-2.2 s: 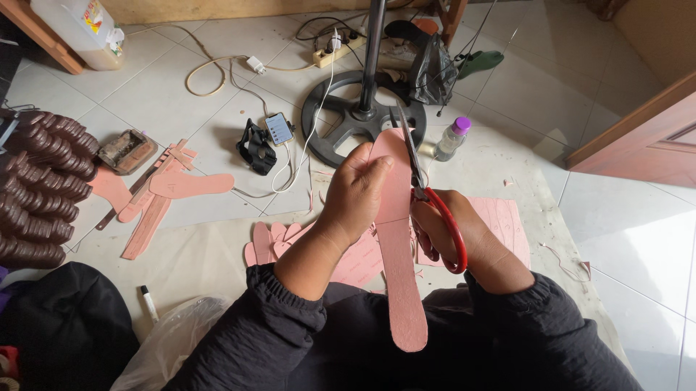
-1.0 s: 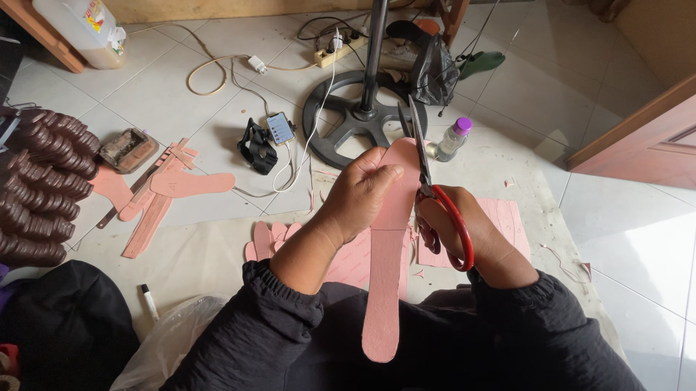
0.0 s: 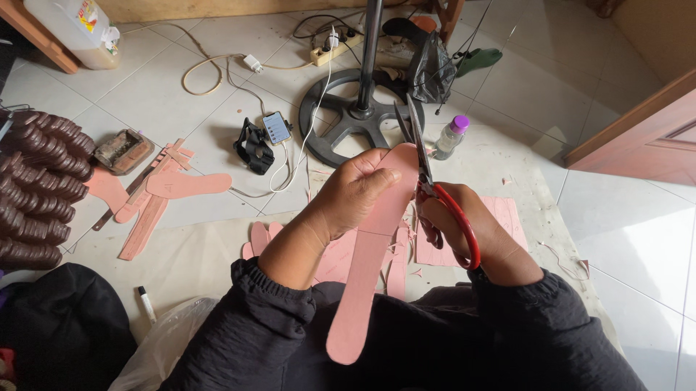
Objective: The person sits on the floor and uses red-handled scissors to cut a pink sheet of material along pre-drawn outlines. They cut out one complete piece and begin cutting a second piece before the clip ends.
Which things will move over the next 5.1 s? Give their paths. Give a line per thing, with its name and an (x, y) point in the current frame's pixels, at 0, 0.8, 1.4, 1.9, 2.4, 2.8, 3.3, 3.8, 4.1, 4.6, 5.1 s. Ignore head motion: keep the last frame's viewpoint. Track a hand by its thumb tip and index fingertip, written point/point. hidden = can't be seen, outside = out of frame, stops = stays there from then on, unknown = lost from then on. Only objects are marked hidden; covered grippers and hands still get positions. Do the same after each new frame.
red-handled scissors: (426, 186) (432, 199) (416, 187) (418, 190) (421, 187) (424, 186) (425, 187) (472, 165) (497, 176) (508, 186) (517, 199)
pink insole cutout: (370, 250) (329, 252) (370, 207) (389, 175) (389, 178) (393, 176) (388, 177) (352, 160) (261, 196) (263, 265) (263, 265)
left hand: (396, 175)/(402, 178) (377, 187)/(399, 173) (376, 151)/(379, 138) (392, 159)/(396, 152) (394, 166)/(400, 161) (397, 165)/(401, 159) (393, 167)/(391, 160) (334, 128)/(334, 123) (244, 155)/(243, 143) (267, 220)/(237, 201) (345, 230)/(294, 230)
right hand: (425, 209)/(424, 220) (433, 221)/(448, 235) (386, 214)/(394, 216) (399, 211)/(406, 216) (410, 213)/(415, 216) (417, 213)/(419, 216) (422, 209)/(423, 217) (451, 182)/(448, 193) (478, 201)/(478, 208) (491, 218)/(493, 223) (483, 217)/(490, 229)

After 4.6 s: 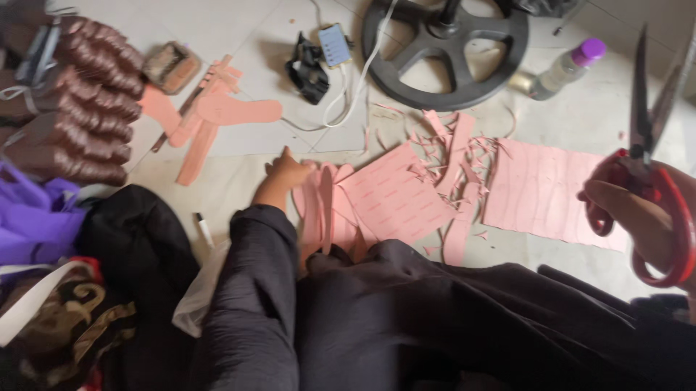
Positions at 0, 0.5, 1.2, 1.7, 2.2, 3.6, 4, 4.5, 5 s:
red-handled scissors: (639, 154) (665, 183) (620, 180) (577, 170) (536, 175) outside outside (512, 162) (530, 151)
pink sheet with drawn outlines: (396, 199) (396, 199) (388, 199) (387, 197) (390, 199) outside outside outside outside
left hand: (319, 159)/(288, 134) (400, 178)/(346, 170) (373, 223)/(333, 219) (368, 219)/(341, 214) (376, 203)/(362, 198) (452, 112)/(467, 97) (444, 116)/(454, 100) (466, 100)/(468, 83) (497, 118)/(496, 95)
right hand: (599, 193)/(599, 199) (604, 201)/(606, 214) (573, 202)/(577, 215) (541, 190)/(548, 205) (513, 206)/(527, 216) (624, 105)/(609, 111) (631, 117)/(606, 116) (483, 194)/(481, 179) (499, 188)/(499, 174)

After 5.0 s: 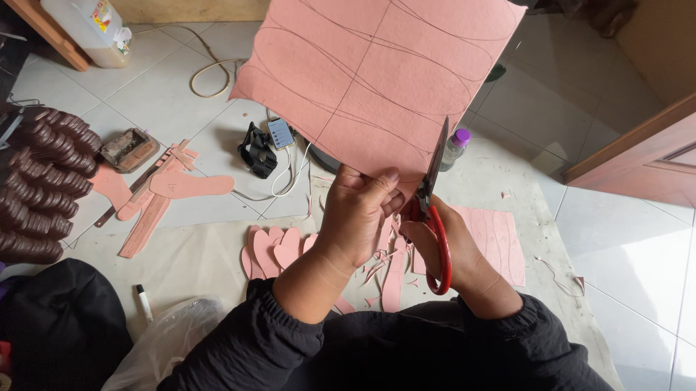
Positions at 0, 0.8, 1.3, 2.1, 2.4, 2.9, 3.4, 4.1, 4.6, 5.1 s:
red-handled scissors: (424, 199) (433, 196) (439, 203) (449, 211) (449, 211) (429, 219) (423, 221) (426, 217) (423, 220) (420, 223)
pink sheet with drawn outlines: (368, 72) (362, 72) (378, 72) (403, 80) (406, 80) (398, 81) (441, 85) (422, 78) (426, 79) (449, 98)
left hand: (392, 174)/(390, 160) (400, 172)/(396, 160) (400, 172)/(397, 170) (406, 179)/(402, 167) (405, 180)/(404, 161) (361, 149)/(368, 160) (377, 145)/(376, 144) (372, 140)/(369, 138) (372, 142)/(369, 142) (388, 150)/(383, 148)
right hand: (407, 228)/(407, 218) (425, 222)/(421, 225) (432, 227)/(434, 233) (446, 236)/(449, 245) (446, 235)/(450, 248) (428, 243)/(429, 251) (412, 249)/(413, 253) (422, 242)/(420, 253) (420, 250)/(420, 260) (414, 250)/(412, 259)

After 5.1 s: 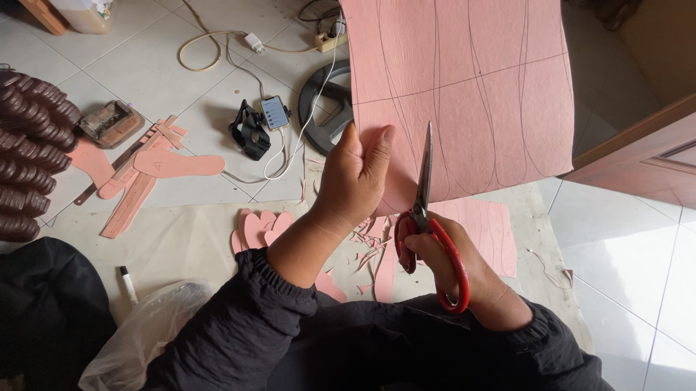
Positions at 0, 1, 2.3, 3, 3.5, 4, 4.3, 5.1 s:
red-handled scissors: (420, 212) (423, 211) (412, 217) (409, 211) (406, 217) (409, 212) (411, 212) (416, 212)
pink sheet with drawn outlines: (459, 81) (462, 72) (465, 110) (445, 107) (449, 113) (445, 100) (446, 102) (454, 96)
left hand: (391, 135)/(386, 132) (385, 131)/(380, 137) (386, 143)/(384, 148) (380, 139)/(360, 157) (379, 140)/(366, 154) (377, 137)/(375, 145) stops
right hand: (413, 240)/(409, 248) (421, 239)/(421, 255) (410, 245)/(400, 258) (408, 233)/(394, 259) (404, 236)/(387, 252) (402, 229)/(398, 253) (403, 232)/(408, 258) (414, 238)/(409, 248)

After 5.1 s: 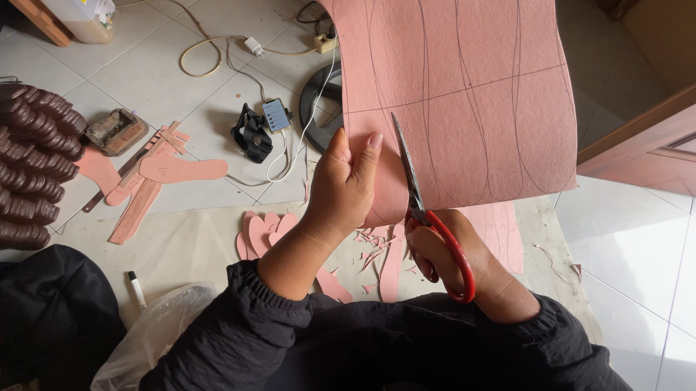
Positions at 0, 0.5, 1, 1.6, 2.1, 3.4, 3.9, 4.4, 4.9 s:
red-handled scissors: (418, 210) (418, 209) (407, 215) (395, 230) (400, 215) (408, 218) (406, 218) (410, 217) (412, 219)
pink sheet with drawn outlines: (452, 92) (449, 91) (435, 97) (414, 129) (428, 138) (425, 130) (422, 133) (422, 127) (425, 127)
left hand: (378, 138)/(376, 144) (377, 137)/(376, 144) (344, 125)/(354, 140) (348, 122)/(342, 128) (361, 128)/(358, 149) (355, 133)/(362, 153) (352, 135)/(359, 157) stops
right hand: (416, 236)/(412, 246) (415, 234)/(411, 245) (403, 234)/(403, 247) (393, 246)/(391, 273) (399, 231)/(394, 256) (402, 233)/(396, 251) (398, 231)/(391, 252) (399, 231)/(400, 252) (410, 238)/(413, 255)

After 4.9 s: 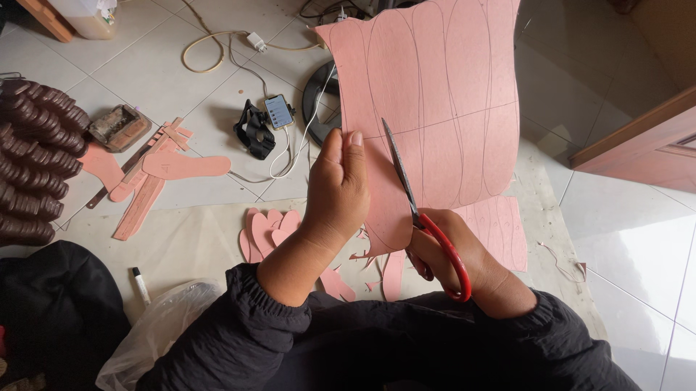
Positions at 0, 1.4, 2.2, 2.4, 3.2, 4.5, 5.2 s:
pink sheet with drawn outlines: (431, 124) (429, 146) (423, 148) (424, 148) (414, 156) (424, 166) (424, 165)
left hand: (358, 136)/(360, 154) (352, 128)/(354, 147) (351, 134)/(354, 149) (350, 134)/(353, 150) (336, 125)/(342, 139) (355, 137)/(359, 150) (358, 137)/(362, 149)
right hand: (414, 236)/(417, 253) (400, 241)/(400, 252) (404, 236)/(400, 248) (402, 235)/(401, 251) (399, 241)/(399, 256) (387, 249)/(387, 240) (389, 242)/(386, 235)

